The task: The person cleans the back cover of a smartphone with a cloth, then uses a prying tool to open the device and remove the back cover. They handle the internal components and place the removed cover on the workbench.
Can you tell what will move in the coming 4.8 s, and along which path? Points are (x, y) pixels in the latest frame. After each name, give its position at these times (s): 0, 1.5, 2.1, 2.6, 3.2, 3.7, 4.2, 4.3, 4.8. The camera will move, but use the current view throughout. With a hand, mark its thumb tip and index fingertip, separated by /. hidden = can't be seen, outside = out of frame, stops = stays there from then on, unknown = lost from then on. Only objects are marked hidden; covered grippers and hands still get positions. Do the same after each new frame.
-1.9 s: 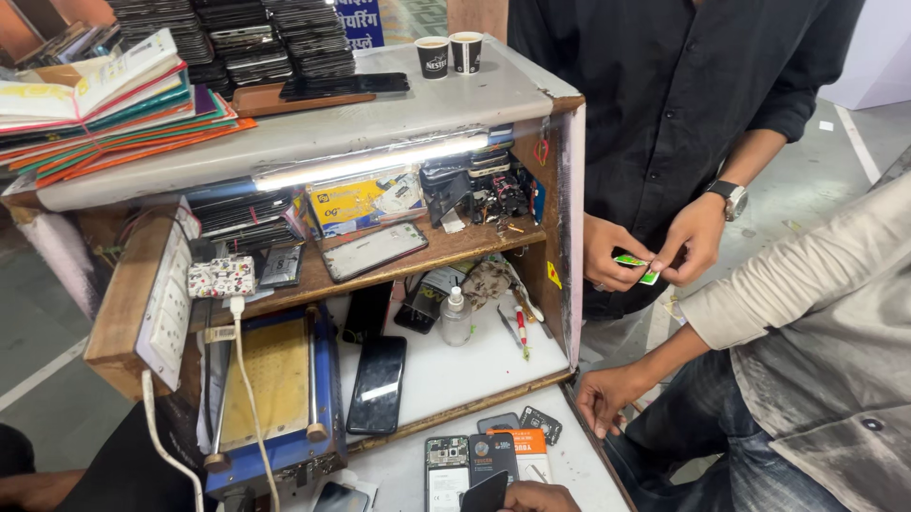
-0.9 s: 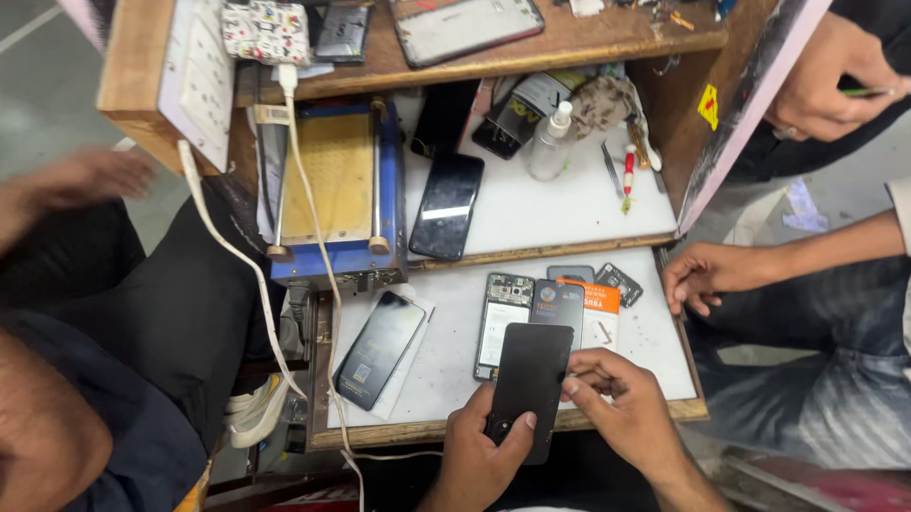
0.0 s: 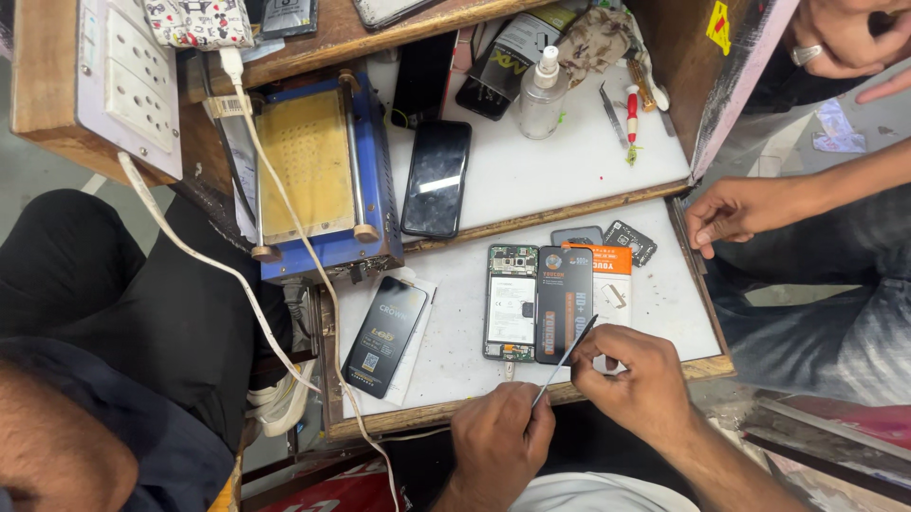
dark phone back cover: (562, 363) (536, 360) (564, 360) (505, 352) (533, 361) (540, 367) (459, 309) stops
blue-framed backless smartphone: (384, 336) (384, 336) (384, 336) (384, 336) (384, 336) (384, 336) (381, 323) (380, 327) (417, 393)
left hand: (546, 399)/(533, 392) (539, 388)/(522, 388) (552, 396)/(538, 383) (527, 377)/(521, 364) (546, 390)/(541, 370) (483, 370)/(470, 351) (422, 362)/(389, 319) (424, 366)/(386, 315) (439, 430)/(472, 342)
right hand: (582, 360)/(581, 353) (571, 364)/(569, 350) (582, 363)/(586, 351) (586, 418)/(585, 409) (585, 392)/(577, 382) (586, 376)/(579, 381) (493, 317)/(496, 274) (496, 331)/(494, 285) (553, 386)/(540, 355)

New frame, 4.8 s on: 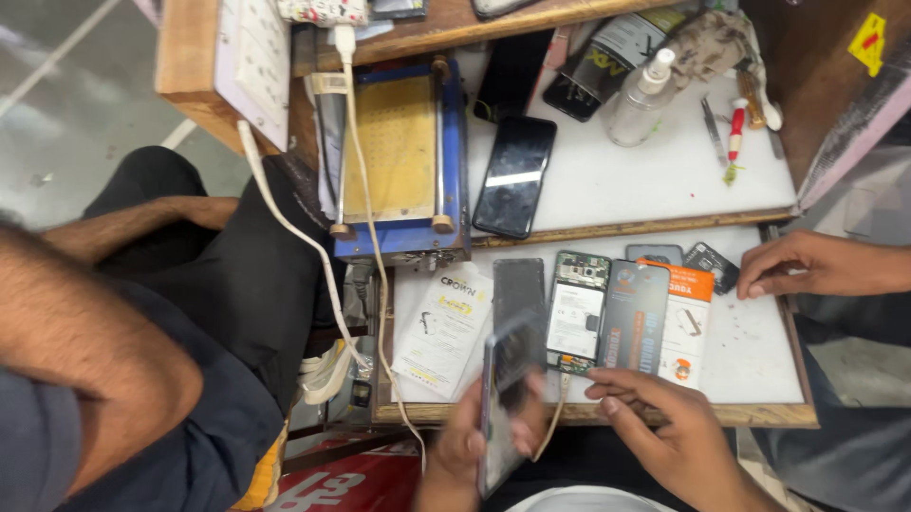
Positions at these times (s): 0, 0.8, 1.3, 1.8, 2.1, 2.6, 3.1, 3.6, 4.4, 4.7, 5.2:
blue-framed backless smartphone: (510, 402) (598, 418) (646, 408) (699, 381) (707, 385) (693, 395) (689, 393) (691, 390) (699, 375) (696, 372) (695, 364)
left hand: (489, 431)/(526, 346) (545, 432)/(629, 425) (595, 426)/(627, 431) (604, 451)/(613, 418) (610, 437)/(610, 422) (616, 433)/(611, 411) (615, 430)/(615, 411) (618, 426)/(618, 410) (619, 413)/(618, 394) (617, 410)/(620, 390) (617, 404)/(619, 383)
right hand: (604, 404)/(594, 370) (642, 389)/(625, 365) (703, 350)/(634, 315) (791, 349)/(711, 297) (792, 364)/(713, 311) (762, 396)/(708, 329) (766, 397)/(713, 333) (766, 385)/(714, 328) (778, 372)/(720, 318) (779, 369)/(724, 312) (776, 357)/(726, 308)

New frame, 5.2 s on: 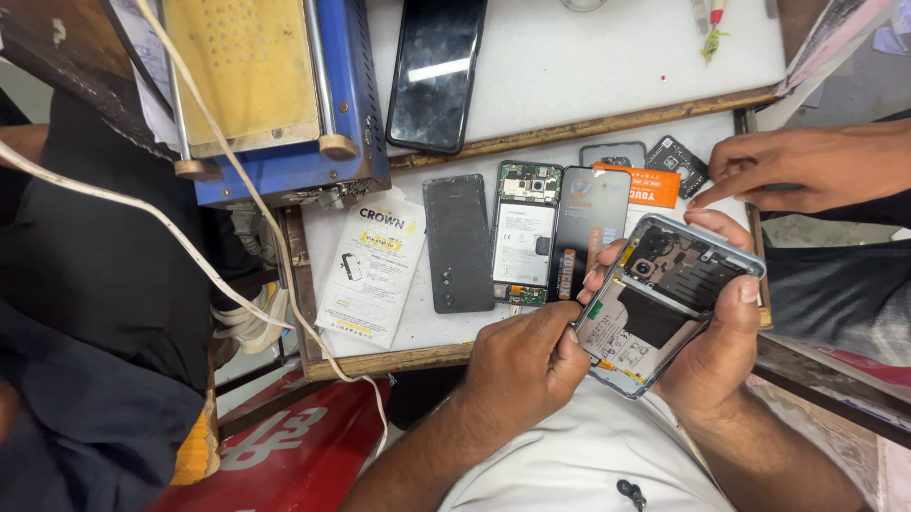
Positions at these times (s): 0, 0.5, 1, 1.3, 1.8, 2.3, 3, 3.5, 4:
blue-framed backless smartphone: (665, 306) (670, 297) (679, 295) (674, 295) (678, 295) (683, 292) stops
right hand: (752, 282)/(694, 219) (762, 279)/(696, 221) (770, 274)/(698, 218) (770, 265)/(701, 215) (773, 268)/(701, 217) (767, 273)/(699, 220) (764, 274)/(699, 225) (766, 262)/(698, 220) (771, 264)/(704, 219)

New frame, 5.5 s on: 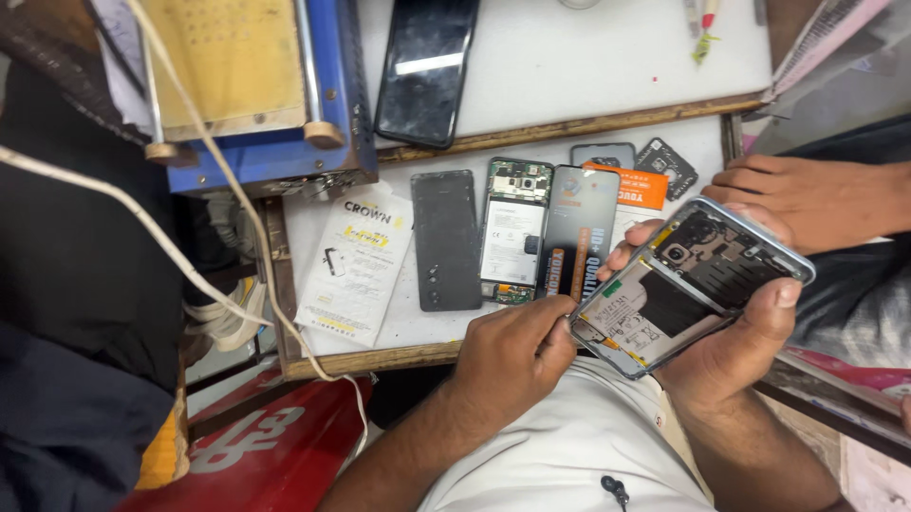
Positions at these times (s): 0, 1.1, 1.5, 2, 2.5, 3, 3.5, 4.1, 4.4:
blue-framed backless smartphone: (688, 286) (749, 269) (720, 319) (719, 275) (661, 291) (604, 306) (544, 284) stops
left hand: (565, 326)/(566, 304) (572, 340)/(572, 335) (576, 313)/(570, 295) (571, 347)/(552, 347) (577, 316)/(571, 283) (579, 335)/(581, 298) (542, 320)/(552, 259) (509, 311)/(537, 255) (515, 312)/(539, 258)
right hand: (789, 288)/(719, 224) (900, 279)/(770, 219) (844, 367)/(779, 283) (867, 280)/(739, 219) (779, 254)/(663, 207) (701, 256)/(625, 207) (588, 300)/(579, 263) (587, 313)/(591, 256) (585, 298)/(591, 252)

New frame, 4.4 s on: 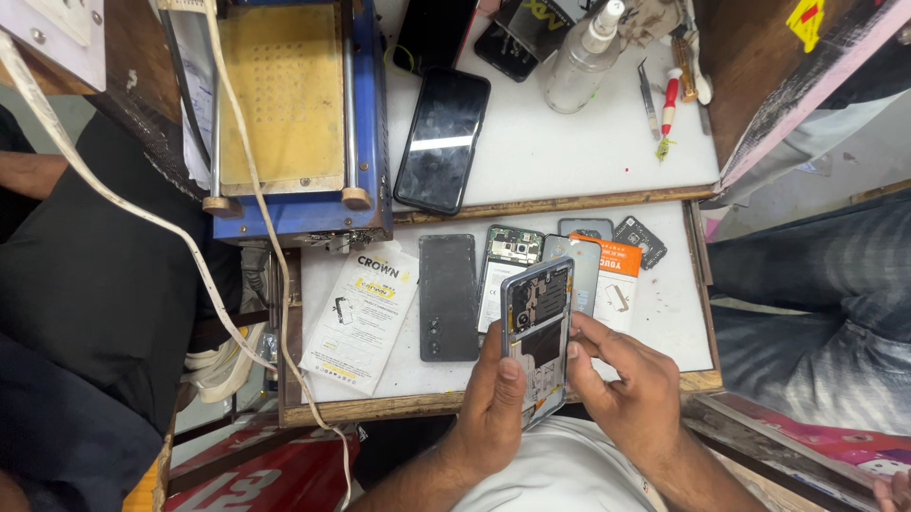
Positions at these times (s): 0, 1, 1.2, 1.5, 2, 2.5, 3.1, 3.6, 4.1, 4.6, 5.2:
blue-framed backless smartphone: (537, 344) (526, 345) (527, 346) (518, 343) (515, 342) (511, 353) (521, 351) stops
left hand: (509, 364)/(530, 315) (502, 362)/(523, 314) (504, 365)/(518, 318) (493, 363)/(518, 315) (493, 366)/(512, 316) (484, 374)/(495, 322) (498, 368)/(516, 320) (497, 370)/(510, 320) (503, 365)/(519, 317) (504, 373)/(525, 325) (499, 374)/(521, 325)
right hand: (572, 355)/(577, 313) (563, 359)/(567, 311) (563, 353)/(565, 313) (562, 360)/(563, 313) (557, 354)/(560, 315) (549, 341)/(551, 323) (562, 344)/(560, 326) (559, 342)/(557, 325) (560, 335)/(559, 318) (559, 339)/(560, 318) (558, 345)/(559, 319)

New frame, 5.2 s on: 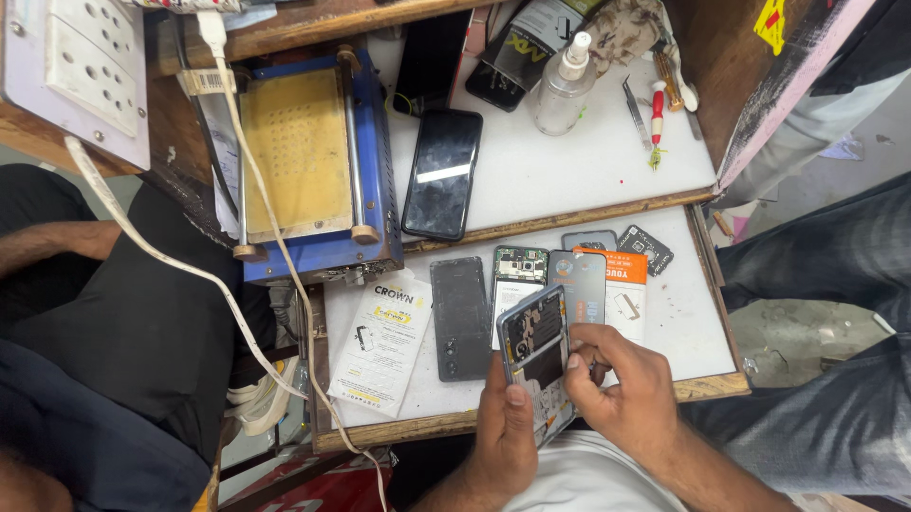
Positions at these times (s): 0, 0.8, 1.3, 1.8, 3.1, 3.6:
blue-framed backless smartphone: (538, 367) (549, 361) (536, 360) (528, 371) (557, 382) (550, 375)
left hand: (515, 390)/(536, 341) (555, 408)/(545, 342) (536, 407)/(527, 340) (484, 388)/(547, 347) (529, 393)/(561, 361) (528, 384)/(559, 350)
right hand: (574, 358)/(573, 332) (569, 355)/(574, 343) (574, 368)/(581, 365) (590, 370)/(578, 348) (605, 326)/(602, 302) (597, 318)/(605, 305)

